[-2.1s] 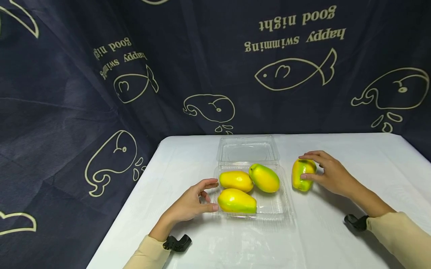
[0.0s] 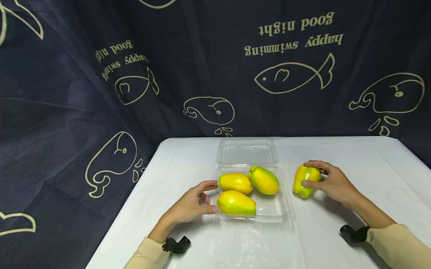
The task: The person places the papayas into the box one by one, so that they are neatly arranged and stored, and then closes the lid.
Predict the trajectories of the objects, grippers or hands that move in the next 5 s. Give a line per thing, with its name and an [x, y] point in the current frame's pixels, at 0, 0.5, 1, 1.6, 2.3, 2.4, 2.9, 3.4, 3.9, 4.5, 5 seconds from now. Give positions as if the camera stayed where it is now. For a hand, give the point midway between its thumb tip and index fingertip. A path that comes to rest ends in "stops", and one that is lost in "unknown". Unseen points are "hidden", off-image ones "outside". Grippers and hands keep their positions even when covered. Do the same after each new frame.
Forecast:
yellow-green papaya: [306, 182] [306, 181] [306, 179] [299, 176] [271, 186] [268, 189] [261, 195] [260, 198] [263, 200] [265, 202] [267, 201]
right hand: [305, 174] [303, 178] [302, 178] [298, 179] [270, 191] [267, 194] [258, 200] [257, 205] [258, 205] [262, 205] [263, 205]

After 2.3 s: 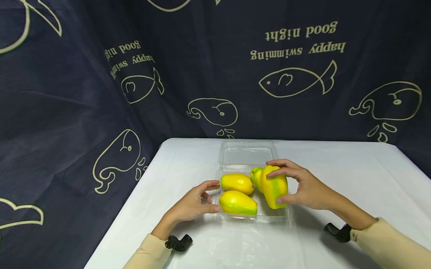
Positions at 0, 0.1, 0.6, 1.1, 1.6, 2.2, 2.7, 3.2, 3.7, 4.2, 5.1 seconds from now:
yellow-green papaya: [274, 187] [271, 189] [264, 196] [262, 198] [265, 200] [267, 202] stops
right hand: [273, 191] [270, 194] [262, 200] [260, 205] [262, 204] [265, 205] [266, 204] [266, 199] [273, 169] [278, 161] [279, 161]

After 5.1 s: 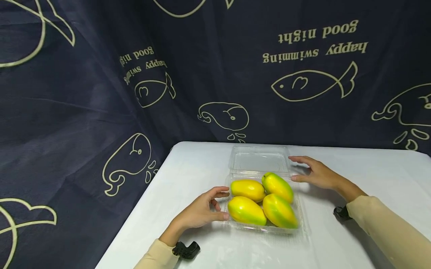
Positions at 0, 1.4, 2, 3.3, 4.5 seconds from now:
clear plastic clamshell box lid: [260, 159] [260, 152] [260, 148] [262, 148] [261, 168]
right hand: [292, 168] [292, 165] [294, 162] [303, 162] [314, 180]

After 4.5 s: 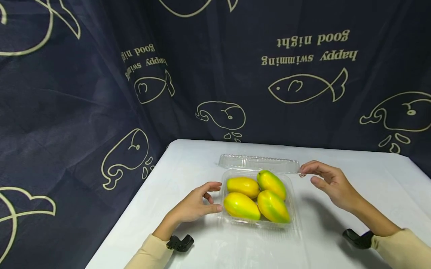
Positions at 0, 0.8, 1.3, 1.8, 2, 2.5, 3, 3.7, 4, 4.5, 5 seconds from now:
clear plastic clamshell box lid: [259, 164] [257, 182] [258, 185] [258, 188] [258, 189] [258, 191] stops
left hand: [222, 197] [214, 187] [218, 188] [219, 191] [220, 193] [221, 197] [223, 200] stops
right hand: [307, 177] [305, 199] [304, 207] [302, 210] [300, 209] [300, 213] stops

